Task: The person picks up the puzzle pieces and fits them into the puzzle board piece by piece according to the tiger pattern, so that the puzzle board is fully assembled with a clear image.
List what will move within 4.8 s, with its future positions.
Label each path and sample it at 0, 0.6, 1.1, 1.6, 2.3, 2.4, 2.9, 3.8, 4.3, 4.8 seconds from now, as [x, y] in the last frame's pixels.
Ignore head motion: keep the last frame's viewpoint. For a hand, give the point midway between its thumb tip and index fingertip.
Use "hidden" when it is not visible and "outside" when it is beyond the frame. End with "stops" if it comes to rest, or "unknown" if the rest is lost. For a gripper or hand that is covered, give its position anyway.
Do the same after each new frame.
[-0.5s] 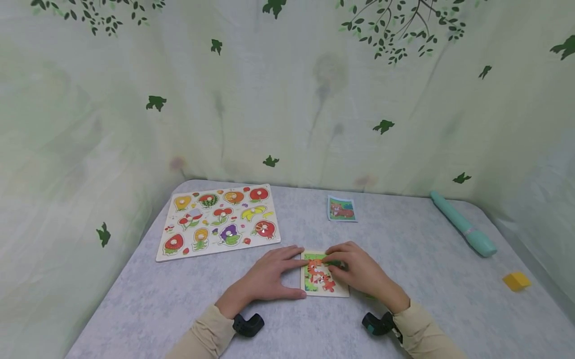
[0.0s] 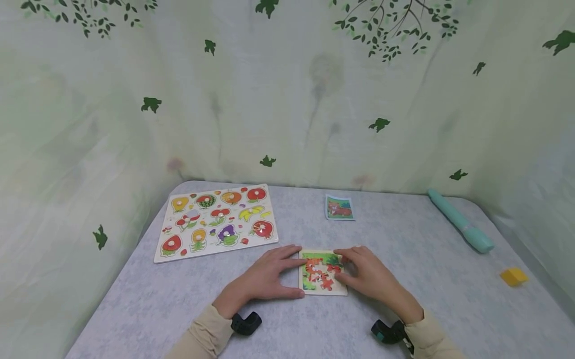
orange tiger body puzzle piece: [327, 283] [327, 283] [327, 283] [327, 280] [329, 277] [329, 277] [328, 278] [325, 270] stops
right hand: [325, 264] [330, 273] [325, 275] [314, 277] [316, 280] [315, 282] [317, 282] [315, 268] [310, 272] [315, 269]

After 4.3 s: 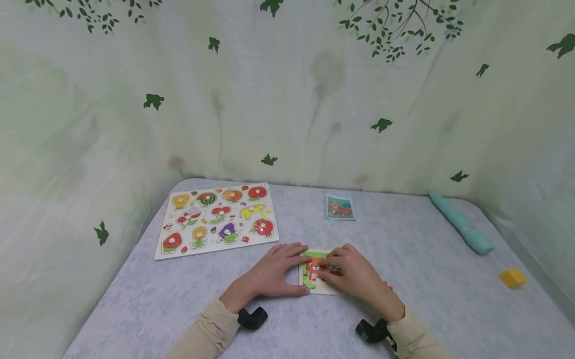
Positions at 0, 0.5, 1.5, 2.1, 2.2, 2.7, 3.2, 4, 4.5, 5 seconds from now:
tiger paws and grass edge piece: hidden hidden hidden hidden hidden [371, 290] [369, 288] [357, 284] [332, 280] [323, 282]
right hand: [310, 271] [316, 268] [323, 276] [327, 274] [330, 273] [351, 270] [357, 288] [347, 286] [322, 283] [314, 286]

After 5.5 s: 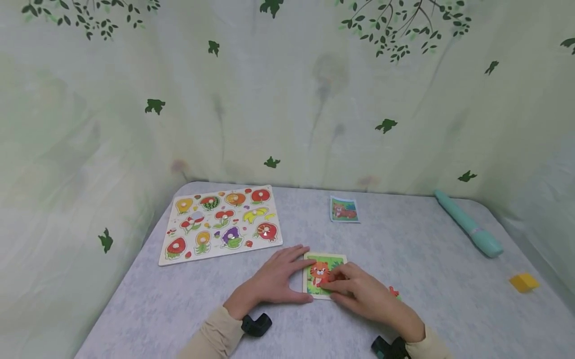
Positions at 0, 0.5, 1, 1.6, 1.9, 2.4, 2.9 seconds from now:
orange and green corner piece: [394, 292] [394, 292] [394, 294] [395, 296] [393, 296] [372, 287] hidden
right hand: [319, 292] [321, 293] [347, 286] [377, 295] [377, 298] [359, 288] unknown

